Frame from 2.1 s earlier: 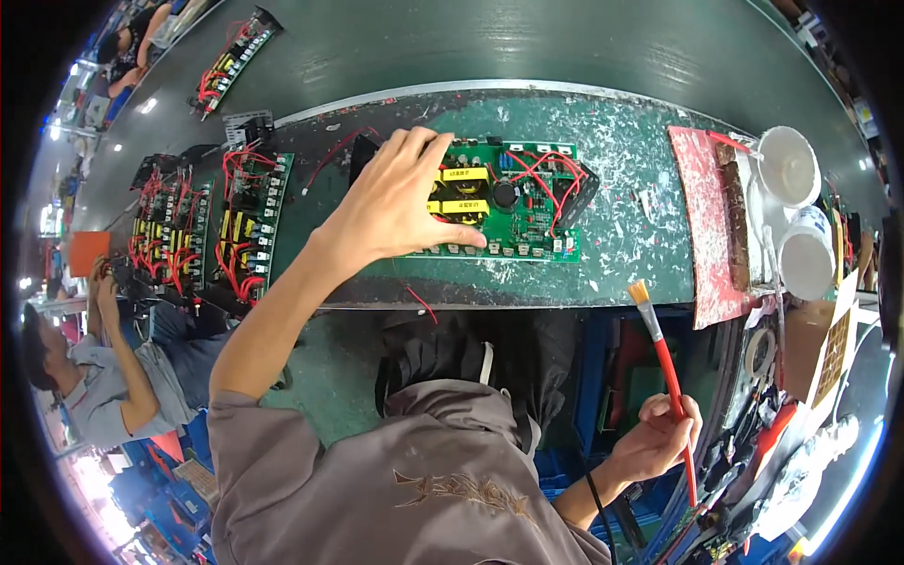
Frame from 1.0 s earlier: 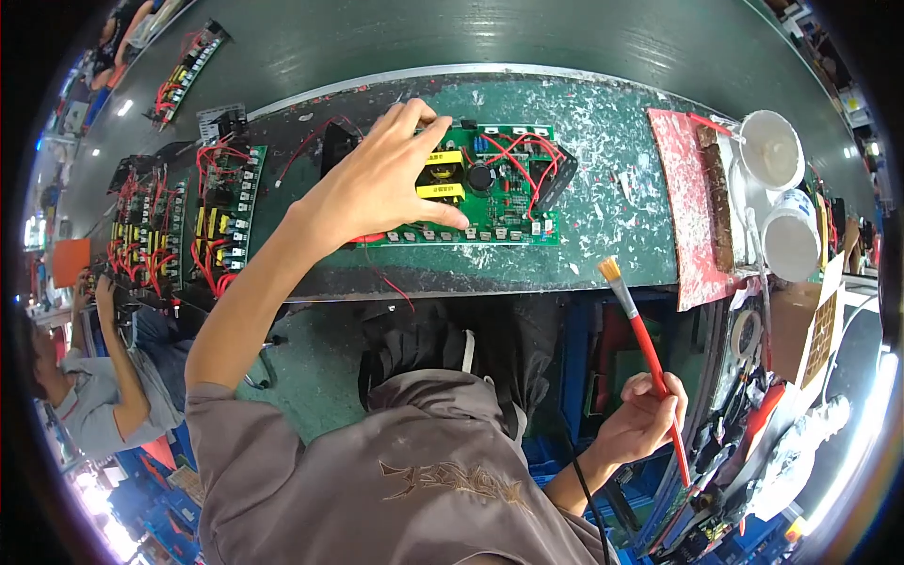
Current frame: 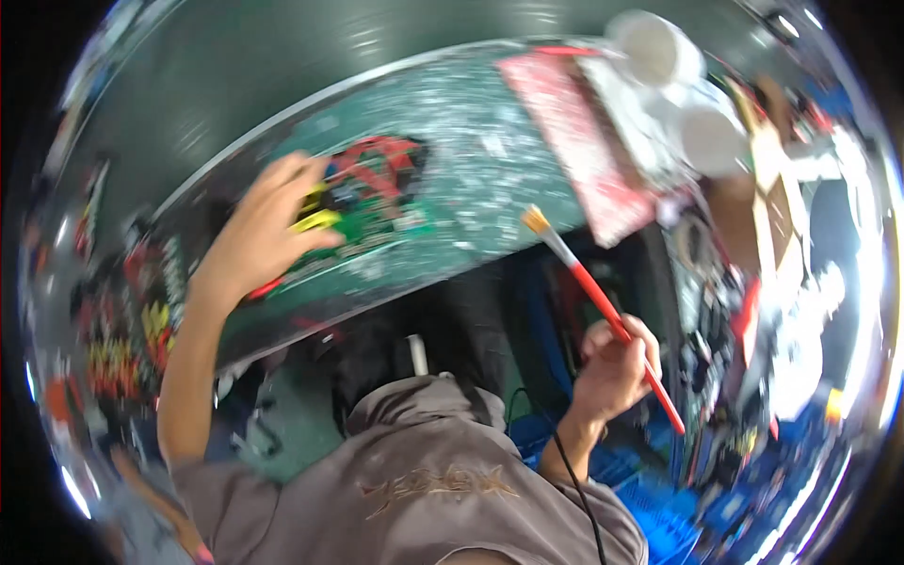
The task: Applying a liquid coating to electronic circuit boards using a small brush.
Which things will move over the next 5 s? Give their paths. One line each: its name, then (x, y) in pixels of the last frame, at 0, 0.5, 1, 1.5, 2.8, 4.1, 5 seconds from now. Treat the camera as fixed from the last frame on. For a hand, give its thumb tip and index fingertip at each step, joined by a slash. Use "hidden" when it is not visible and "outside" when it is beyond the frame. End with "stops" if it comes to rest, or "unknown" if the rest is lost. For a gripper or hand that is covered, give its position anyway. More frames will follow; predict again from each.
red-handled brush: (602, 304) (729, 256) (707, 184) (703, 187) (715, 188) (463, 241) (402, 375)
green circuit board with red wires: (332, 209) (332, 209) (332, 209) (332, 209) (332, 209) (331, 221) (337, 229)
left hand: (326, 241)/(324, 159) (241, 209)/(238, 181) (251, 217)/(248, 191) (254, 218)/(251, 198) (251, 316)/(226, 282) (284, 302)/(269, 273) (217, 293)/(247, 251)
right hand: (639, 344)/(623, 318) (726, 234)/(721, 224) (692, 163)/(693, 154) (694, 167)/(687, 161) (741, 216)/(723, 204) (507, 293)/(499, 235) (387, 390)/(384, 351)

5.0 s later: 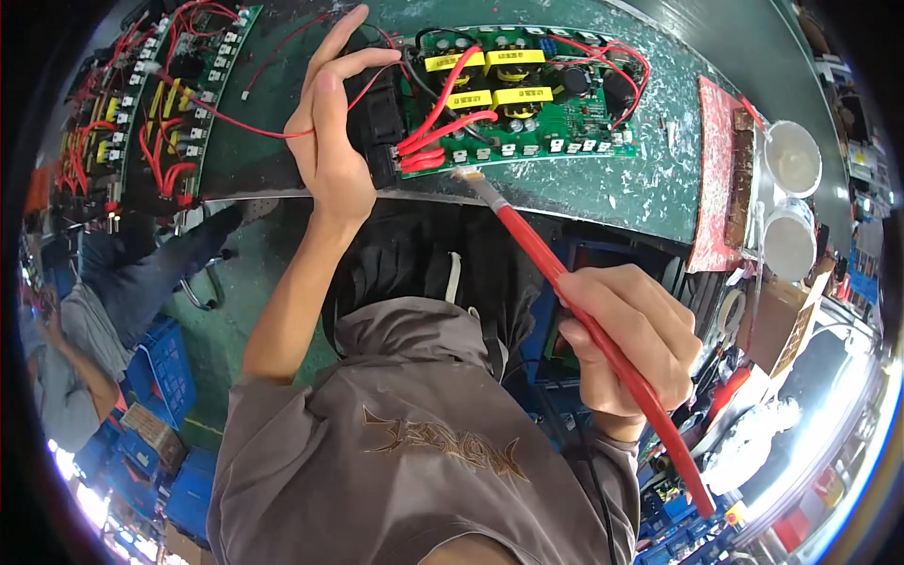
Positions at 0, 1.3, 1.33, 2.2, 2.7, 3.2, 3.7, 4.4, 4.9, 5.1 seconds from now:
red-handled brush: (593, 318) (612, 296) (612, 297) (662, 291) (671, 291) (691, 295) (675, 292) (718, 317) (745, 351) (759, 322)
green circuit board with red wires: (501, 102) (500, 106) (503, 107) (492, 106) (487, 106) (491, 109) (481, 104) (478, 112) (458, 97) (454, 51)
left hand: (320, 77)/(389, 53) (308, 91)/(372, 41) (308, 91)/(372, 41) (309, 90)/(364, 44) (304, 91)/(360, 44) (312, 90)/(352, 39) (404, 77)/(378, 41) (396, 60)/(390, 18) (370, 55)/(371, 18) (334, 16)/outside
right hand: (553, 327)/(578, 278) (567, 280)/(597, 244) (566, 282)/(597, 245) (623, 272)/(651, 243) (636, 273)/(666, 246) (666, 291)/(692, 269) (646, 271)/(664, 247) (726, 344)/(726, 323) (752, 335)/(753, 332) (765, 296)/(764, 295)

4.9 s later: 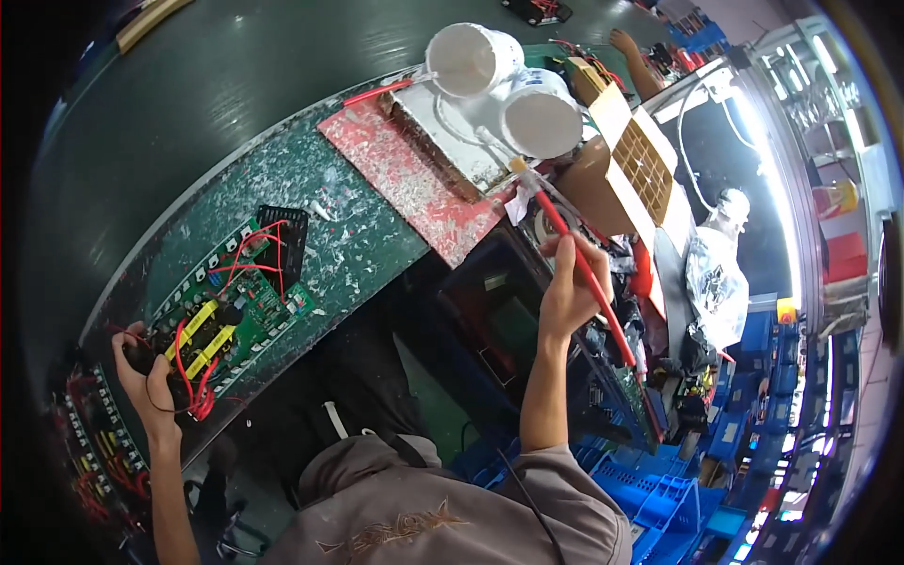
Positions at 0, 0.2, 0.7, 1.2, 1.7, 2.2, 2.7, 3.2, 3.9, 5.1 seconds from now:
red-handled brush: (579, 257) (567, 219) (543, 172) (330, 436) (230, 458) (238, 450) (238, 425) (261, 418) (289, 385) (524, 311)
green circuit board with red wires: (222, 321) (185, 310) (213, 347) (198, 370) (183, 371) (180, 364) (180, 363) (188, 356) (195, 345) (141, 167)
left hand: (156, 356)/(140, 333) (123, 363)/(104, 354) (163, 408)/(135, 441) (193, 409)/(134, 393) (185, 408)/(131, 386) (181, 404)/(125, 378) (178, 404)/(120, 380) (174, 405)/(117, 378) (169, 408)/(121, 375) (94, 215)/(94, 196)
right hand: (569, 240)/(570, 234) (545, 195)/(548, 193) (516, 153)/(515, 153) (362, 502)/(376, 478) (246, 486)/(230, 463) (250, 480)/(240, 449) (250, 450)/(242, 418) (261, 432)/(262, 396) (297, 410)/(296, 369) (532, 315)/(525, 299)

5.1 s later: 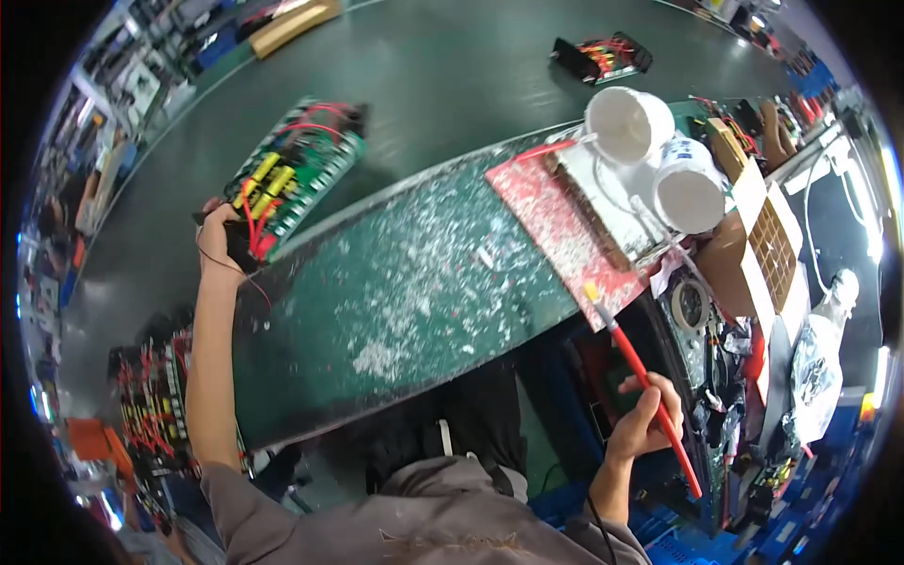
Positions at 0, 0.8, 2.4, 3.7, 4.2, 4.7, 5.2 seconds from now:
red-handled brush: (647, 383) (637, 320) (670, 325) (636, 384) (578, 430) (554, 408) (518, 401)
green circuit board with red wires: (290, 177) (144, 294) stops
green circuit board with red wires: (605, 58) (605, 58) (565, 59) (367, 262) (335, 351) (323, 345) (306, 333)
left hand: (235, 210)/(235, 192) (431, 279)/(436, 222) (531, 72)/(524, 52) (227, 265)/(224, 289) (312, 420)/(279, 415) (310, 399)/(291, 375) (311, 368)/(273, 320)
right hand: (653, 388)/(650, 372) (642, 360)/(624, 335) (645, 363)/(641, 365) (615, 430)/(610, 429) (588, 473)/(562, 465) (622, 440)/(570, 417) (582, 419)/(532, 409)

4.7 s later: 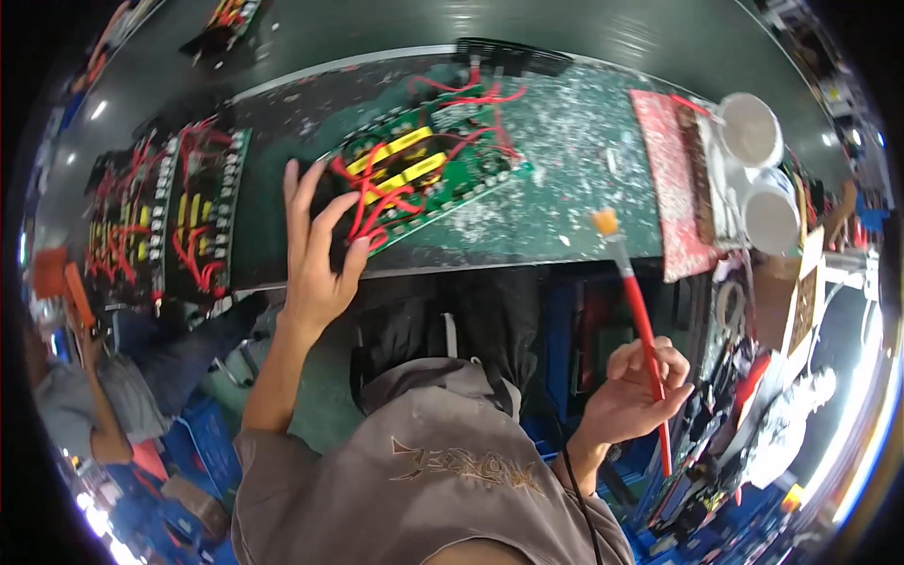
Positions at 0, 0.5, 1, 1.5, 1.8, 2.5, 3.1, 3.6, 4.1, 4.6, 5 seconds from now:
red-handled brush: (646, 336) (616, 316) (619, 313) (616, 311) (617, 303) (626, 314) (624, 322) (615, 308) (622, 308) (628, 315) (632, 313)
green circuit board with red wires: (417, 169) (393, 149) (391, 130) stops
left hand: (362, 232)/(353, 194) (376, 195)/(360, 119) (360, 185)/(361, 109) (393, 132)/(353, 88) (400, 128)/(350, 89) (421, 110)/(377, 86) (437, 92)/(406, 60) (450, 103)/(420, 73) (462, 96)/(431, 47) (484, 112)/(474, 62) (487, 118)/(468, 89)
right hand: (694, 391)/(659, 351) (676, 356)/(633, 329) (678, 349)/(634, 328) (673, 348)/(630, 327) (674, 337)/(633, 320) (679, 353)/(641, 329) (675, 360)/(639, 337) (672, 344)/(633, 323) (678, 344)/(638, 321) (680, 350)/(641, 327) (683, 346)/(644, 325)

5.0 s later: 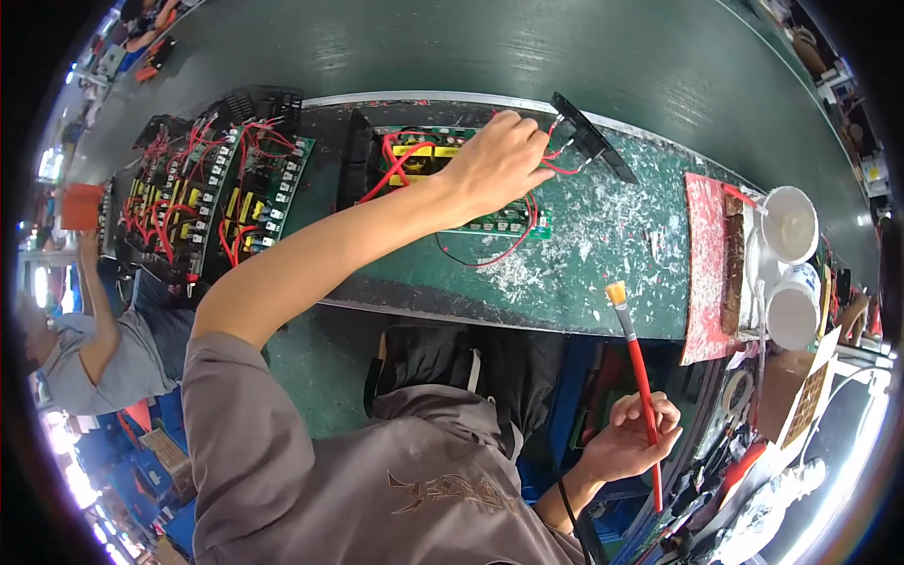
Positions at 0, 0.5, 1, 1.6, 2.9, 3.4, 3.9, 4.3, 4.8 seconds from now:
red-handled brush: (644, 391) (639, 396) (633, 408) (624, 415) (629, 400) (628, 401) (624, 415) (629, 429) (690, 434)
left hand: (548, 178)/(535, 145) (448, 165)/(414, 125) (452, 169)/(423, 112) (477, 225)/(468, 130) (451, 216)/(458, 131) (452, 205)/(458, 132) (417, 202)/(450, 139) (511, 225)/(512, 139) (479, 195)/(501, 137)
right hand: (683, 429)/(653, 404) (679, 437)/(648, 412) (674, 452)/(643, 422) (664, 458)/(635, 430) (668, 446)/(639, 418) (670, 451)/(638, 420) (662, 461)/(633, 433) (662, 479)/(633, 451) (680, 458)/(692, 436)

